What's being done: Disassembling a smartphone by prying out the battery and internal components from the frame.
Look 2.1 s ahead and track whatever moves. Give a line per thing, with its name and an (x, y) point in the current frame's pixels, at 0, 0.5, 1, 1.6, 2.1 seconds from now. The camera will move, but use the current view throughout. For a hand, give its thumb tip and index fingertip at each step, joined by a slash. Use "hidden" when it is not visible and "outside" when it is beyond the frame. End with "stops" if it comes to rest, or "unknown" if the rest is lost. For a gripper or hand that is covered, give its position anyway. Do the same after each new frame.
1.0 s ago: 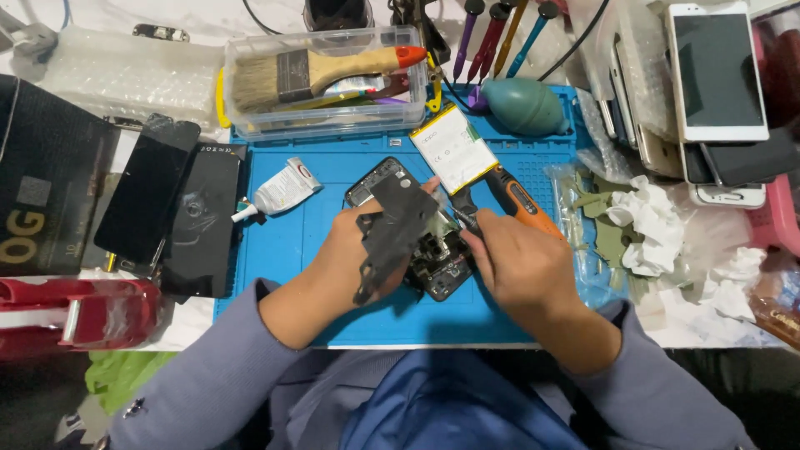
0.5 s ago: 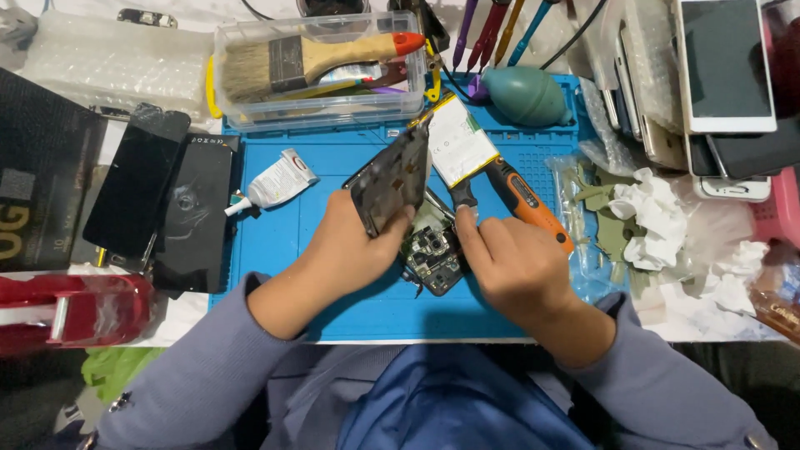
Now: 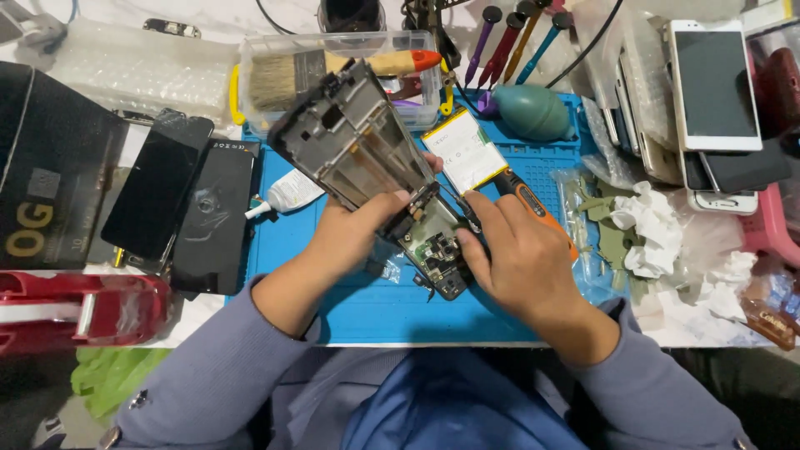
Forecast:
smartphone mid-frame with screen: (356, 150) (358, 140) (365, 139) (362, 144) (373, 158)
left hand: (424, 187)/(432, 162) (327, 152)/(427, 145) (327, 145)/(427, 151) (311, 171)/(427, 157) (326, 186)/(423, 154)
right hand: (462, 229)/(471, 197) (477, 229)/(471, 205) (474, 236)/(473, 209) (474, 238)/(461, 214) (472, 238)/(459, 215)

